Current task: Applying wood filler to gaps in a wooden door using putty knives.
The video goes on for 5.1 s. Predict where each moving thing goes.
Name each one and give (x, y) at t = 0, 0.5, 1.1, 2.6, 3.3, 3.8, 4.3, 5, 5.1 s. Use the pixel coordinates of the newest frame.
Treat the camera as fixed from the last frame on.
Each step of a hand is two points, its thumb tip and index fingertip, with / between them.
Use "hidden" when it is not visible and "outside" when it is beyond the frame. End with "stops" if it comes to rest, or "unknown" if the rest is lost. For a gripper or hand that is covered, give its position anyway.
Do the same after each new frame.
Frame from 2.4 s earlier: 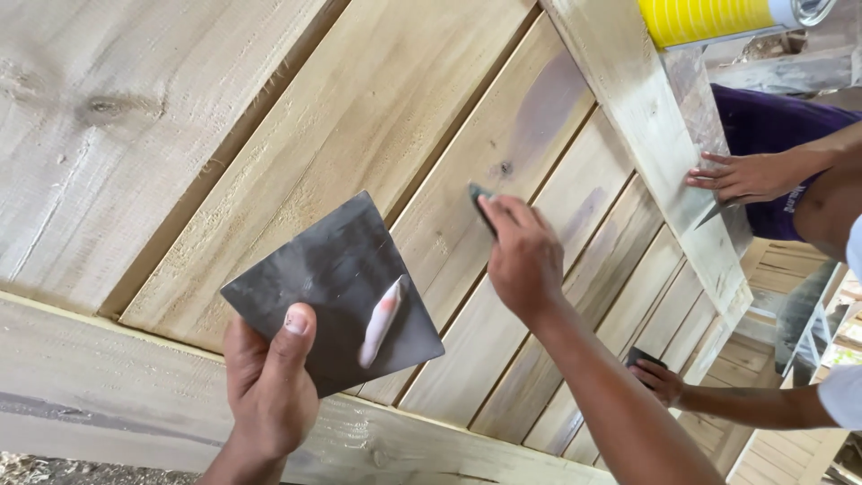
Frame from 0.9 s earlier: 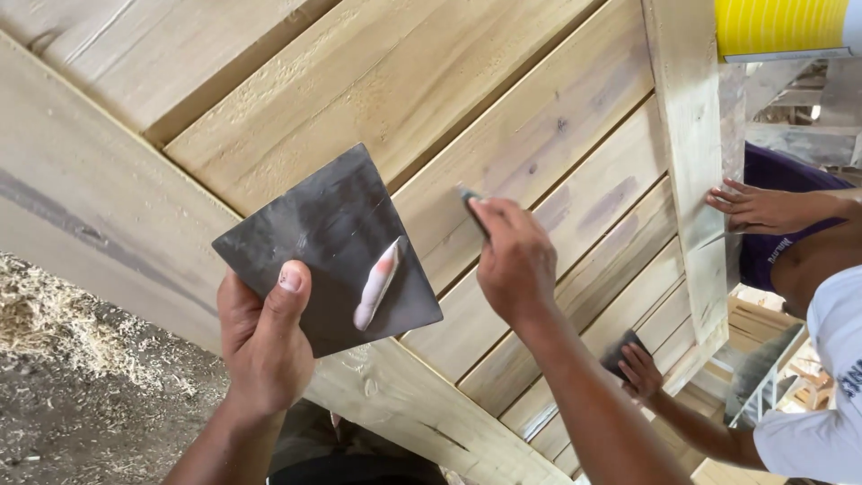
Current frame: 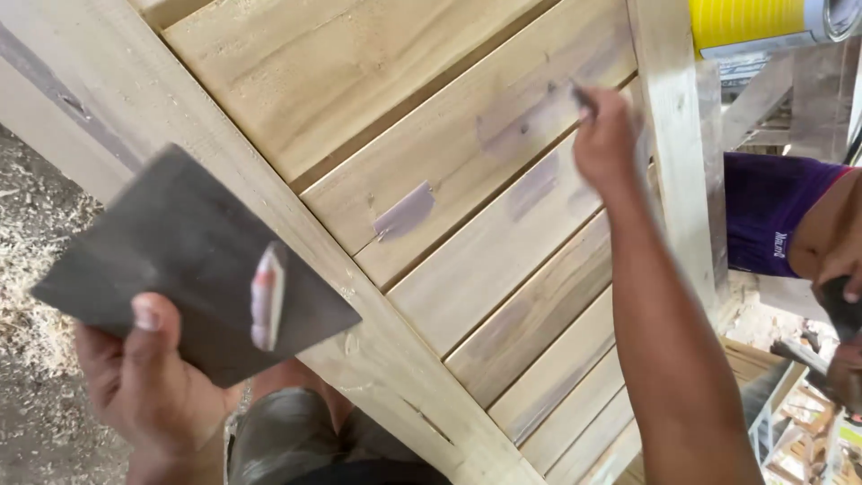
large gray metal scraper blade: (193, 267) (263, 275) (190, 274) (220, 261) (206, 259) (195, 262) (199, 261) (355, 266) (409, 282)
small dark putty scraper: (583, 98) (405, 214) (528, 186) (468, 226) (460, 232) (513, 206) (469, 209) (563, 292) (586, 362)
left hand: (152, 312)/(149, 291) (216, 309)/(219, 280) (149, 322)/(143, 303) (176, 303)/(187, 279) (166, 304)/(156, 266) (154, 306)/(144, 271) (157, 312)/(148, 282) (319, 272)/(325, 246) (362, 275)/(371, 247)
right hand: (587, 108)/(585, 91) (418, 226)/(408, 207) (535, 205)/(506, 175) (476, 273)/(445, 269) (485, 271)/(454, 269) (523, 248)/(483, 244) (464, 237)/(433, 213) (576, 302)/(584, 263) (605, 425)/(636, 354)

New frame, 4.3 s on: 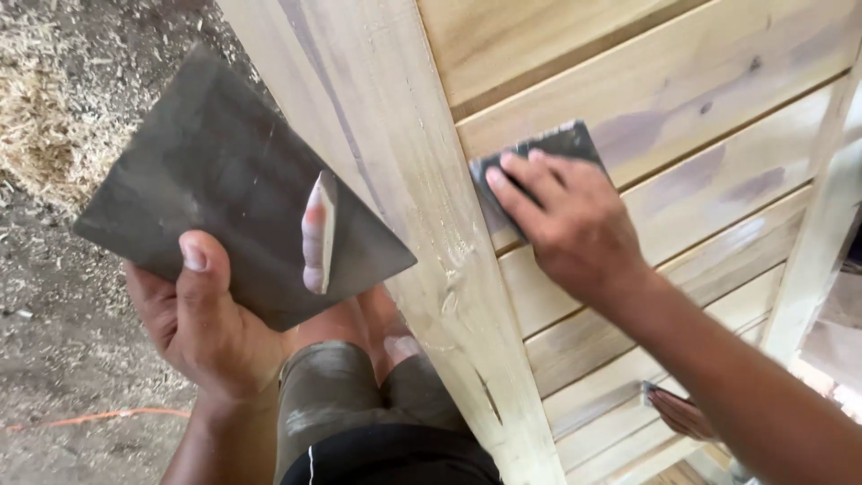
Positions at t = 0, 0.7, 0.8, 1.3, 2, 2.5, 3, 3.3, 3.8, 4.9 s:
large gray metal scraper blade: (240, 195) (404, 224) (463, 252) (385, 278) (484, 203) (462, 213) (324, 200) (393, 192) (244, 94) (248, 130)
small dark putty scraper: (541, 178) (654, 297) (672, 384) (581, 304) (594, 317) (656, 435) (591, 258) (567, 248) (530, 194) (546, 189)
left hand: (191, 247)/(183, 211) (365, 225)/(373, 196) (414, 237)/(425, 206) (333, 261)/(345, 200) (453, 202)/(479, 152) (400, 192)/(411, 132) (281, 195)/(298, 144) (359, 183)/(370, 140) (194, 152)/(129, 90) (213, 198)/(153, 159)
right hand: (528, 209)/(498, 176) (667, 311)/(694, 269) (683, 460)/(741, 389) (606, 333)/(548, 316) (552, 371)/(472, 331) (645, 478)/outside (560, 321)/(523, 300) (531, 330)/(474, 281) (512, 232)/(466, 188) (525, 219)/(488, 182)

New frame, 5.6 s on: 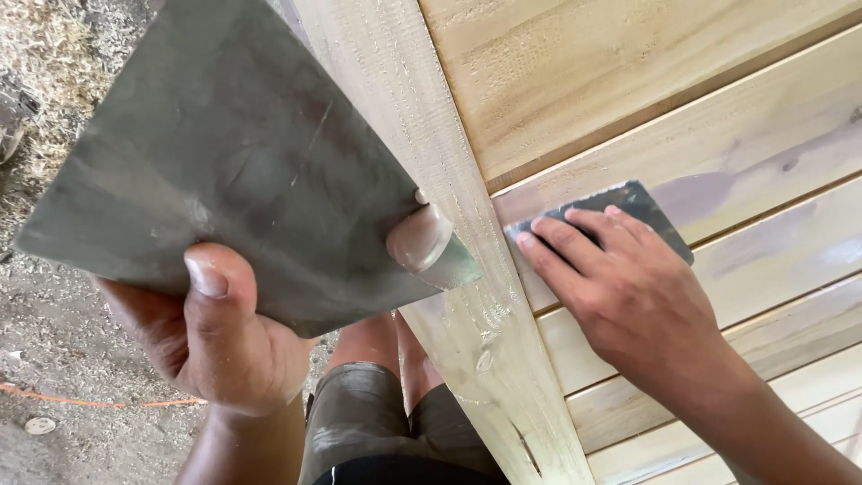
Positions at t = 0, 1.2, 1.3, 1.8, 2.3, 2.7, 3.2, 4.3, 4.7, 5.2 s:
large gray metal scraper blade: (242, 168) (232, 175) (269, 186) (280, 202) (332, 191) (320, 206) (343, 180) (509, 197) (330, 184) (420, 180)
small dark putty scraper: (601, 240) (603, 284) (622, 248) (603, 179) (601, 267) (593, 277) (619, 276) (663, 282) (620, 243) (621, 227)
left hand: (205, 252)/(158, 211) (234, 252)/(177, 188) (234, 260)/(172, 192) (270, 277)/(143, 204) (404, 272)/(228, 245) (412, 263)/(334, 284) (312, 230)/(270, 176) (475, 187)/(502, 161) (278, 202)/(256, 146) (363, 189)/(353, 147)
right hand: (567, 275)/(528, 231) (577, 315)/(542, 275) (595, 270)/(558, 237) (558, 212)/(529, 168) (560, 299)/(541, 259) (552, 313)/(533, 278) (579, 330)/(552, 293) (613, 343)/(572, 304) (570, 285)/(543, 250) (573, 273)/(549, 236)

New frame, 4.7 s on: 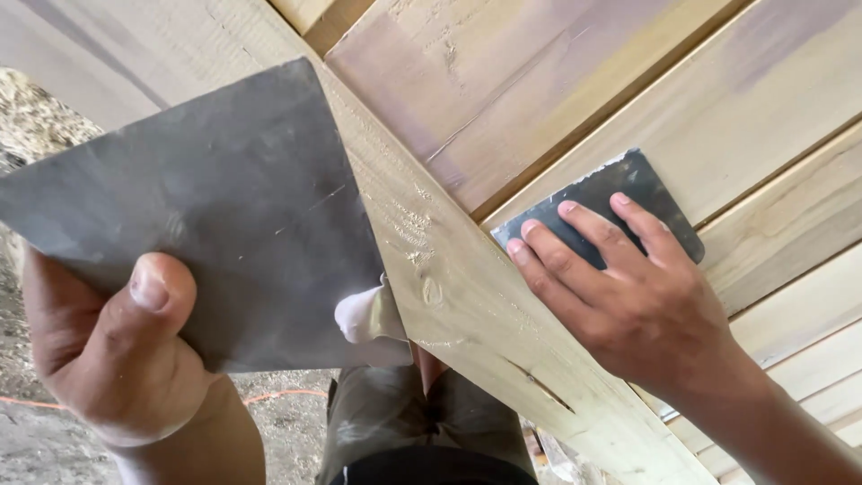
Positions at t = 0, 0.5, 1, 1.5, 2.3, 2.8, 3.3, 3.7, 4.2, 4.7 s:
large gray metal scraper blade: (229, 229) (328, 210) (273, 218) (254, 209) (278, 215) (445, 195) (403, 95) (132, 140) (146, 131) (175, 137)
small dark putty scraper: (599, 226) (598, 208) (617, 203) (594, 159) (595, 174) (649, 245) (615, 228) (578, 169) (604, 185) (585, 111)
left hand: (159, 269)/(127, 207) (249, 239)/(242, 186) (219, 249)/(209, 180) (197, 255)/(172, 201) (214, 248)/(189, 193) (416, 174)/(431, 141) (375, 106)/(381, 47) (118, 187)/(75, 140) (108, 209)/(69, 165) (130, 200)/(92, 152)
right hand: (547, 280)/(514, 244) (550, 267)/(518, 227) (571, 247)/(532, 216) (545, 217)/(513, 181) (543, 234)/(516, 203) (595, 320)/(543, 272) (562, 296)/(520, 248) (532, 222)/(498, 185) (560, 238)/(528, 199) (540, 155)/(505, 125)

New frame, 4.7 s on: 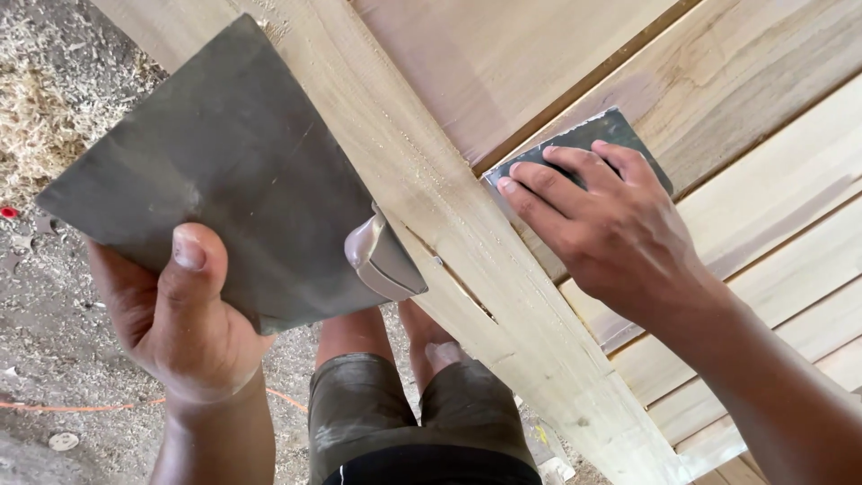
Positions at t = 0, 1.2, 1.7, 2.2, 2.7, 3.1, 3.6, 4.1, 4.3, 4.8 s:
large gray metal scraper blade: (236, 189) (251, 152) (358, 166) (444, 185) (542, 250) (525, 203) (198, 240) (250, 240) (250, 232) (258, 210)
small dark putty scraper: (579, 175) (620, 256) (607, 270) (609, 254) (679, 319) (638, 302) (562, 224) (564, 231) (567, 202) (571, 223)
left hand: (195, 243)/(164, 199) (280, 189)/(262, 152) (312, 200)/(289, 167) (399, 195)/(389, 150) (528, 233)/(542, 212) (507, 213)/(526, 184) (197, 290)/(162, 254) (214, 294)/(175, 248) (222, 290)/(178, 244) (236, 275)/(200, 231)
right hand: (540, 209)/(510, 181) (579, 298)/(554, 281) (562, 316)/(546, 292) (566, 305)/(542, 273) (634, 353)/(603, 307) (588, 349)/(556, 304) (525, 263)/(498, 232) (530, 268)/(506, 243) (528, 231)/(506, 205) (530, 260)/(508, 232)

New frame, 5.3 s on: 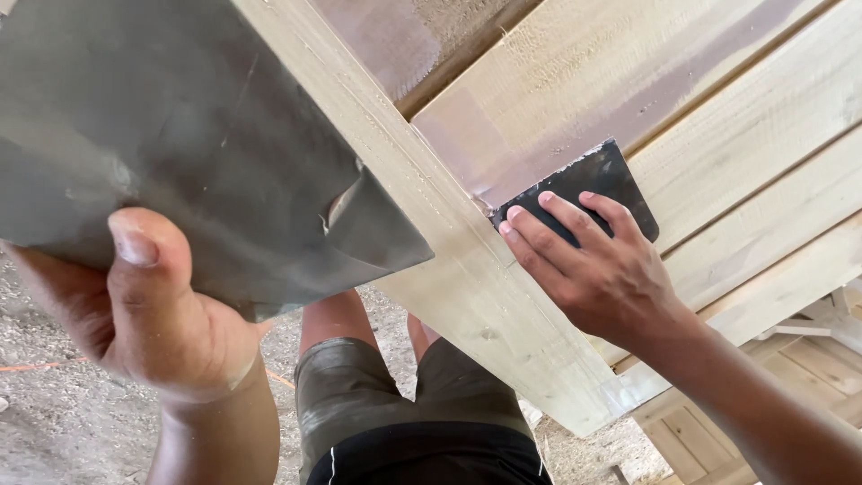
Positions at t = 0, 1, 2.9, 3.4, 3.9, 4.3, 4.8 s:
large gray metal scraper blade: (175, 148) (156, 180) (258, 153) (315, 159) (491, 240) (439, 274) (461, 212)
small dark putty scraper: (576, 209) (561, 132) (601, 253) (598, 236) (581, 438) (592, 303) (610, 290)
left hand: (189, 202)/(136, 154) (237, 170)/(207, 146) (188, 224)/(107, 175) (274, 200)/(250, 164) (443, 231)/(460, 187) (401, 260)/(416, 217) (419, 187)/(434, 135)
right hand: (534, 256)/(510, 228) (507, 189)/(481, 154) (563, 299)/(535, 264) (572, 290)/(535, 254) (579, 441)/(616, 479) (604, 344)/(542, 322) (581, 338)/(530, 302)

